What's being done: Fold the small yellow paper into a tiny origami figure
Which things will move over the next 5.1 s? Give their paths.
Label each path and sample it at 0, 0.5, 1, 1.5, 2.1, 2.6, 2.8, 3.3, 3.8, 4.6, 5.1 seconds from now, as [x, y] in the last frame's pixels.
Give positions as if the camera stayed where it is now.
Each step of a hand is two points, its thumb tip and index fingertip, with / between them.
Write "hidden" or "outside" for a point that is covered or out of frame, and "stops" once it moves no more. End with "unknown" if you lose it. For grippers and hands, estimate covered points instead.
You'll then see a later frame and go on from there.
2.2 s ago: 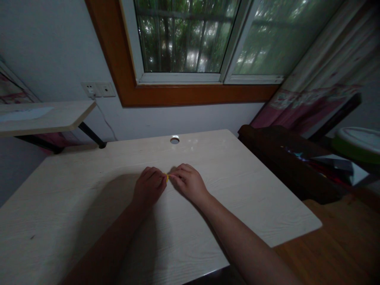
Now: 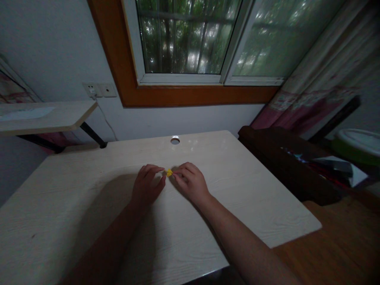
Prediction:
left hand: [164, 176]/[165, 171] [166, 177]/[166, 177] [165, 179]/[167, 179] [166, 178]/[166, 171] [165, 178]/[166, 177] [165, 178]/[166, 178] [166, 178]/[166, 179] [168, 180]/[168, 176] [166, 177]/[167, 177] [166, 177]/[166, 177] [167, 177]/[165, 175]

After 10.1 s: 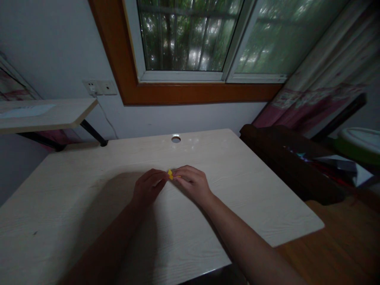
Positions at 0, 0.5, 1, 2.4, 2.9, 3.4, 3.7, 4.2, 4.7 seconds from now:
left hand: [166, 179]/[169, 178] [167, 179]/[169, 178] [169, 178]/[168, 176] [167, 175]/[164, 171] [168, 176]/[162, 171] stops

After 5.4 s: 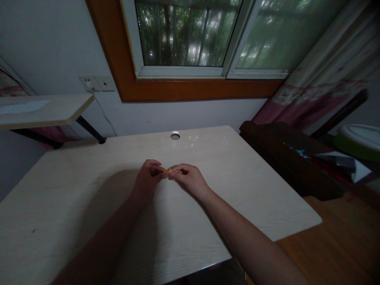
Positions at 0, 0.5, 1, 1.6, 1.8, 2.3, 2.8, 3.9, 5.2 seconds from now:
left hand: [168, 174]/[159, 165] [163, 169]/[163, 166] [165, 172]/[164, 173] [166, 171]/[166, 167] [168, 173]/[168, 171] [168, 173]/[170, 172] [167, 172]/[168, 169] [169, 173]/[170, 173] [169, 176]/[160, 165]

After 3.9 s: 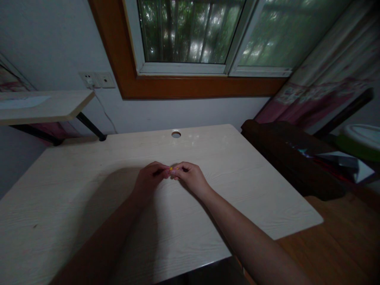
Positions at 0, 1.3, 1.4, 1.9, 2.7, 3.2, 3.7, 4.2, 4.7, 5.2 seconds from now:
left hand: [169, 171]/[170, 170] [170, 174]/[161, 163] [169, 173]/[160, 163] [168, 171]/[166, 168] [167, 171]/[166, 170] [168, 172]/[167, 170] [167, 169]/[166, 168] [170, 173]/[170, 170] [166, 168]/[165, 167] [168, 169]/[167, 168]

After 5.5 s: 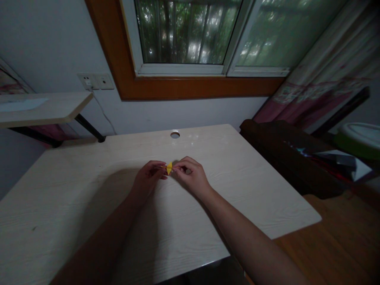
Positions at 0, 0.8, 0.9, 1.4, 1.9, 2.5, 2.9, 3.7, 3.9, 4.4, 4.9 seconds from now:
small yellow origami paper: [169, 168] [170, 166] [169, 167] [167, 167] [167, 169] [166, 166] [172, 159] [182, 151] [183, 155] [177, 159] [169, 162]
left hand: [165, 169]/[165, 165] [167, 172]/[166, 165] [168, 172]/[166, 165] [166, 170]/[164, 168] [168, 173]/[167, 169] [162, 169]/[160, 159] [143, 159]/[147, 156] [147, 159]/[150, 160] [149, 160]/[152, 161] stops
right hand: [175, 169]/[173, 168] [176, 168]/[173, 168] [175, 170]/[172, 169] [173, 171]/[170, 168] [174, 170]/[171, 169] [175, 169]/[172, 168] [182, 162]/[178, 161] [188, 156]/[187, 155] [188, 159]/[187, 158] [184, 162]/[183, 161] [178, 166]/[176, 165]

